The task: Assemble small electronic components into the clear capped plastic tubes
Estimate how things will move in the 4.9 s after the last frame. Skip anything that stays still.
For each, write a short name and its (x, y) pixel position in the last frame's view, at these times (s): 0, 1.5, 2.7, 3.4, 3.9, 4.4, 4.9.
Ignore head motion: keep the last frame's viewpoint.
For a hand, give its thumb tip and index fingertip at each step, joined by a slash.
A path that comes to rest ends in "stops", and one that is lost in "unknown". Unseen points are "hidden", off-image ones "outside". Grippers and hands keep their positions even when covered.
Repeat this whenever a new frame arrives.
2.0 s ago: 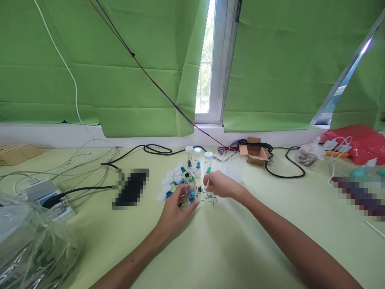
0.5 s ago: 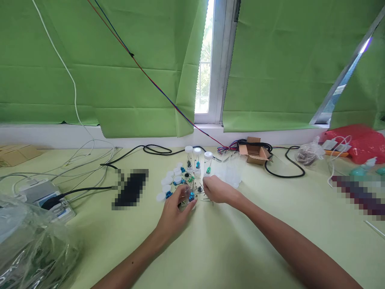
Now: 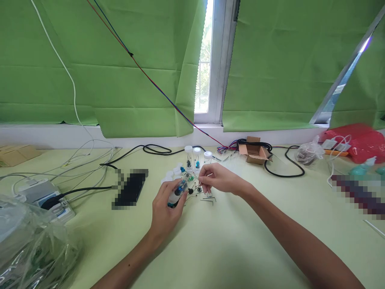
thin bent metal pin: (196, 178) (202, 186) (199, 185) (197, 185) (196, 185) hidden hidden
left hand: (185, 192)/(183, 183) (187, 195)/(189, 184) (187, 197)/(191, 185) (189, 197)/(190, 185) (190, 197)/(191, 186) (188, 192)/(183, 184) (189, 192)/(183, 185)
right hand: (199, 180)/(202, 183) (205, 188)/(210, 186) (205, 185)/(207, 181) (206, 179)/(205, 178) (205, 174)/(204, 176) (208, 184)/(206, 183) (212, 201)/(206, 195)

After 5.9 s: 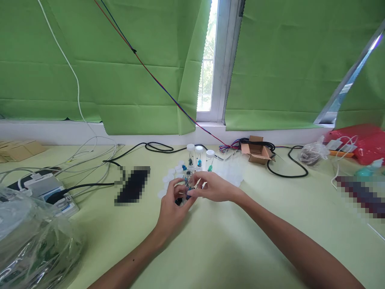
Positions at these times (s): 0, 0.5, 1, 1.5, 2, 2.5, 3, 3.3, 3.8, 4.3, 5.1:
clear plastic tube with blue component: (189, 189) (193, 193) (194, 193) (195, 191) (196, 193) (195, 194) (201, 204) (204, 203) (204, 203) (205, 203) (203, 207)
white plastic tube cap: (161, 194) hidden hidden hidden hidden (172, 182) (180, 191) (181, 191) (181, 192) (182, 192) (178, 198)
left hand: (195, 195)/(184, 181) (189, 190)/(189, 180) (167, 190)/(165, 190) (166, 194)/(167, 189) (165, 186)/(166, 189) (174, 179)/(175, 190) (177, 181)/(185, 188) (179, 184)/(187, 188) (190, 191)/(190, 187) (188, 191)/(190, 190) (189, 192)/(187, 200)
right hand: (189, 193)/(191, 188) (190, 191)/(193, 183) (191, 193)/(193, 185) (192, 201)/(194, 192) (192, 207)/(194, 198) (187, 203)/(190, 197) (193, 212)/(195, 205) (195, 210)/(196, 194) (197, 210)/(196, 196) (198, 211)/(197, 197) (196, 215)/(195, 201)

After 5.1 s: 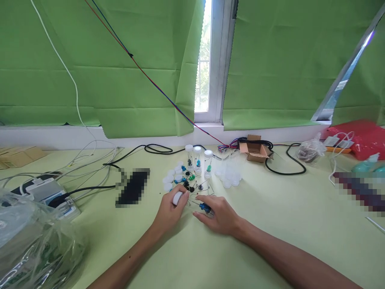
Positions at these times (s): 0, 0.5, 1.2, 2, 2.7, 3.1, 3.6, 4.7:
left hand: (188, 192)/(187, 200) (186, 190)/(185, 201) (185, 191)/(186, 201) (188, 192)/(189, 200) (191, 193)/(186, 202) (189, 193)/(185, 204) (190, 194)/(186, 204) (194, 196)/(191, 188)

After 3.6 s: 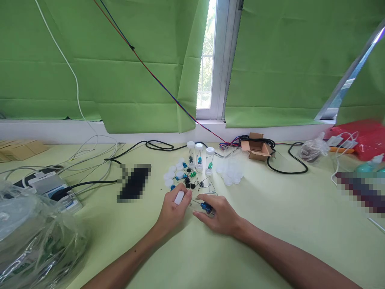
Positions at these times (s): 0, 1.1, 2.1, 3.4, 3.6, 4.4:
clear plastic tube with blue component: (204, 206) (205, 202) (204, 195) (205, 200) (205, 198) (176, 159)
white plastic tube cap: (179, 197) (181, 193) (188, 183) (197, 193) (199, 189) (175, 149)
left hand: (191, 190)/(187, 200) (196, 192)/(192, 185) (191, 187)/(193, 173) (196, 202)/(201, 182) (198, 203)/(199, 180) (201, 211)/(203, 216)
right hand: (195, 214)/(195, 202) (197, 209)/(196, 198) (199, 201)/(200, 201) (200, 204)/(199, 183) (202, 202)/(200, 179) (175, 157)/(172, 147)

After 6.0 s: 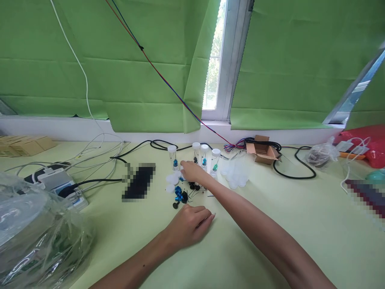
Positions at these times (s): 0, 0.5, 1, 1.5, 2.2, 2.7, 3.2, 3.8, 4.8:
black disc component with leads: (176, 206) (176, 206) (176, 206) (176, 206) (176, 206) (179, 201) (181, 197) (182, 197) (181, 193)
left hand: (210, 215)/(205, 228) (209, 212)/(205, 224) (207, 212)/(204, 224) (208, 213)/(202, 225) (208, 213)/(202, 225) (202, 203)/(199, 213) (188, 194)/(187, 194) (190, 193)/(189, 196) (189, 188)/(191, 191)
right hand: (183, 171)/(181, 168) (185, 169)/(183, 164) (186, 168)/(179, 165) (183, 169)/(175, 163) (188, 171)/(181, 170) (192, 171)/(183, 169) (197, 181)/(192, 181) (197, 185)/(192, 184) (201, 181)/(197, 182)

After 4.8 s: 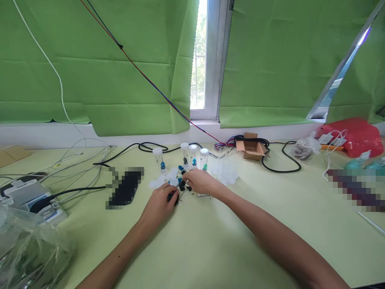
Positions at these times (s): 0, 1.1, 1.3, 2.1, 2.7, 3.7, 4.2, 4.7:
black disc component with leads: hidden (186, 187) (185, 188) (186, 203) stops
black disc component with leads: (170, 197) (166, 193) (166, 194) hidden hidden (165, 210) (165, 210) hidden
left hand: (178, 191)/(180, 194) (177, 187)/(178, 189) (178, 187)/(180, 189) (176, 193)/(171, 202) (174, 196)/(171, 202) (179, 187)/(176, 195) (180, 185)/(179, 191) (183, 192)/(181, 187)
right hand: (191, 182)/(187, 185) (180, 193)/(178, 190) (179, 194)/(182, 194) (191, 208)/(193, 202) (193, 216)/(194, 205) (182, 206)/(190, 197) (179, 195)/(181, 193) (179, 187)/(189, 189)

